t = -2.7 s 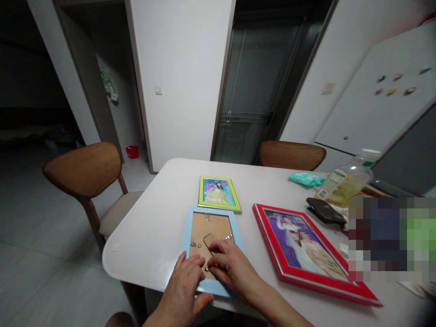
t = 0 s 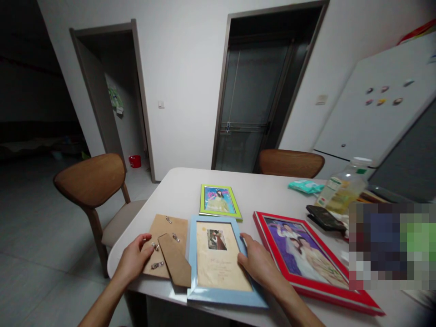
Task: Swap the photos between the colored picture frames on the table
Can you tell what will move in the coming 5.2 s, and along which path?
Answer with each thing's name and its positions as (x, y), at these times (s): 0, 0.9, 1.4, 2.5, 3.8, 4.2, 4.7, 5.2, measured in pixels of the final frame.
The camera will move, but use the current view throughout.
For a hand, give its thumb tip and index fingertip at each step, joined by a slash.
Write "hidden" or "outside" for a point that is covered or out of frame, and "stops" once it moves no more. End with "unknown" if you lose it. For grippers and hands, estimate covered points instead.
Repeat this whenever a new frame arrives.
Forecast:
larger brown backing board with stand: (166, 247) (162, 247) (162, 247) (162, 247) (165, 248) (168, 246) (169, 241) (195, 245)
pink photo with cream backing paper: (220, 254) (186, 241) (188, 250) (229, 255) (226, 256) (226, 256) (226, 256) hidden
left hand: (154, 245)/(153, 237) (175, 247)/(171, 230) (171, 266)/(170, 248) (200, 269)/(205, 251) (153, 292)/(156, 258) (146, 272)/(149, 252) (163, 278)/(170, 257) (182, 273)/(182, 242)
right hand: (244, 253)/(241, 233) (248, 251)/(248, 233) (240, 249)/(237, 235) (241, 245)/(244, 227) (176, 271)/(177, 250) (172, 269)/(166, 244) (168, 262)/(173, 233) (216, 245)/(210, 225)

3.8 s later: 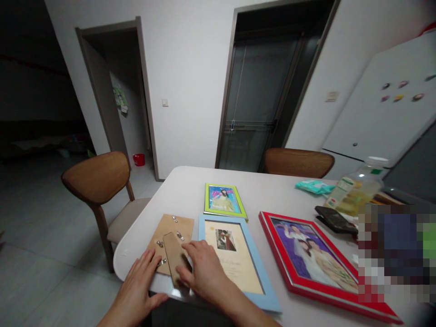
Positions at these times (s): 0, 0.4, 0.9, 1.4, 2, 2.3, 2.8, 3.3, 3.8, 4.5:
light blue picture frame: (232, 257) (232, 257) (232, 257) (232, 257) (228, 254) (228, 256) (224, 253) stops
larger brown backing board with stand: (170, 245) (173, 243) (175, 238) (201, 244) (227, 252) (227, 253) (224, 251) stops
left hand: (158, 288)/(161, 255) (152, 268)/(154, 249) (168, 275)/(175, 254) (187, 271)/(187, 240) (221, 301)/(219, 264) (223, 305)/(222, 280) (217, 299)/(218, 285) stops
right hand: (181, 268)/(182, 248) (177, 267)/(171, 241) (173, 259)/(177, 230) (222, 244)/(216, 223) (247, 254)/(241, 248) (245, 256)/(238, 253) (241, 256)/(235, 255) (239, 238)/(239, 243) (245, 247)/(241, 251) (231, 299)/(220, 279)

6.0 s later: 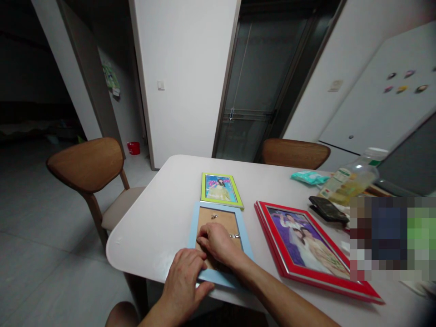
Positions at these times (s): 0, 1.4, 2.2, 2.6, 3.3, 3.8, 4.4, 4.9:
light blue picture frame: (220, 242) (217, 244) (217, 221) (295, 227) (301, 237) (310, 242) stops
larger brown backing board with stand: (220, 239) (217, 241) (218, 220) (250, 222) hidden hidden hidden hidden
pink photo with cream backing paper: hidden hidden hidden (296, 224) (300, 236) (309, 240) stops
lime green picture frame: (220, 190) (220, 190) (220, 190) (220, 190) (220, 190) (219, 202) (214, 242) (196, 222)
yellow-dress photo with cream backing paper: (220, 189) (220, 189) (220, 189) (220, 189) (220, 189) (220, 201) (215, 240) hidden
left hand: (211, 286)/(209, 272) (209, 285)/(209, 276) (225, 266)/(220, 256) (309, 278)/(296, 253) (265, 247)/(261, 229) (226, 234)/(220, 219) (218, 283)/(221, 262) (190, 249)/(171, 223)
right hand: (203, 239)/(198, 243) (213, 210)/(215, 210) (246, 230)/(238, 226) (316, 229)/(311, 217) (331, 232)/(326, 220) (247, 239)/(246, 222) (267, 240)/(257, 225) (211, 257)/(206, 232)

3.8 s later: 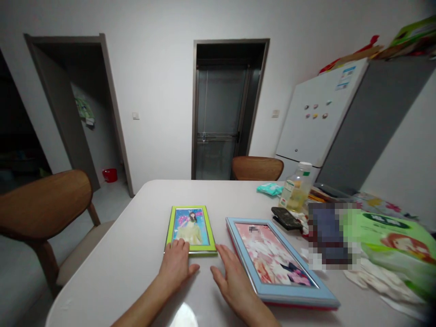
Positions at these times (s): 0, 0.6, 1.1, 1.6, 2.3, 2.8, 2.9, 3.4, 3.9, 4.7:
lime green picture frame: (190, 229) (181, 280) (160, 260) (176, 265) stops
smaller brown backing board with stand: hidden hidden (159, 262) (175, 265) (174, 263) (176, 264) stops
yellow-dress photo with cream backing paper: (190, 228) (181, 277) hidden hidden hidden hidden hidden hidden hidden hidden
left hand: (196, 266)/(191, 249) outside/(185, 305) (148, 298)/(130, 267) (151, 314)/(148, 284) (160, 318)/(162, 306) (159, 318)/(162, 305) (159, 319)/(161, 307) (161, 318)/(161, 306) (162, 320)/(162, 305) (166, 311)/(167, 281)
right hand: (215, 268)/(215, 248) (227, 267)/(221, 251) (177, 300)/(171, 270) (188, 292)/(178, 284) (169, 276)/(166, 275) (164, 257)/(163, 257) (175, 256)/(172, 252) (193, 248)/(189, 250) (176, 237)/(176, 237) (187, 266)/(183, 252)

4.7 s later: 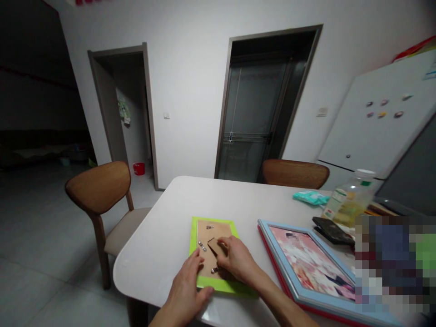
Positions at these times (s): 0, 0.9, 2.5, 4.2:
smaller brown backing board with stand: (216, 250) (167, 252) (163, 249) (163, 249)
yellow-dress photo with cream backing paper: hidden (218, 250) (195, 243) (226, 265)
left hand: (206, 287)/(205, 262) (162, 246)/(159, 234) (184, 256)/(179, 241) (208, 265)/(212, 263)
right hand: (222, 254)/(217, 241) (242, 250)/(241, 233) unknown

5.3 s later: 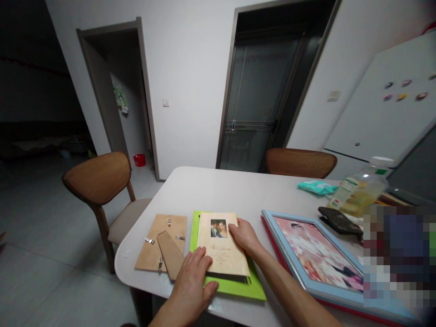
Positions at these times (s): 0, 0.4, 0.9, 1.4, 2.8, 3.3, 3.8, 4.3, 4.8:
lime green picture frame: (223, 250) (223, 250) (222, 249) (220, 248) (226, 249) (221, 240) (215, 240) stops
smaller brown backing board with stand: (164, 243) (164, 243) (164, 243) (166, 243) (227, 245) (221, 239) (213, 239) stops
left hand: (215, 284)/(215, 263) (213, 285)/(214, 262) (216, 285)/(215, 265) (163, 279)/(161, 248) (236, 300)/(228, 256) (202, 281)/(211, 269) (190, 279)/(203, 266) (201, 279)/(207, 271) (200, 276)/(206, 269)
right hand: (231, 226)/(226, 221) (231, 226)/(225, 222) (226, 229)/(231, 229) (200, 248)/(201, 238) (247, 263)/(237, 254) (237, 257)/(228, 251) (226, 260)/(221, 253) (218, 263)/(213, 264) (220, 263)/(211, 264)

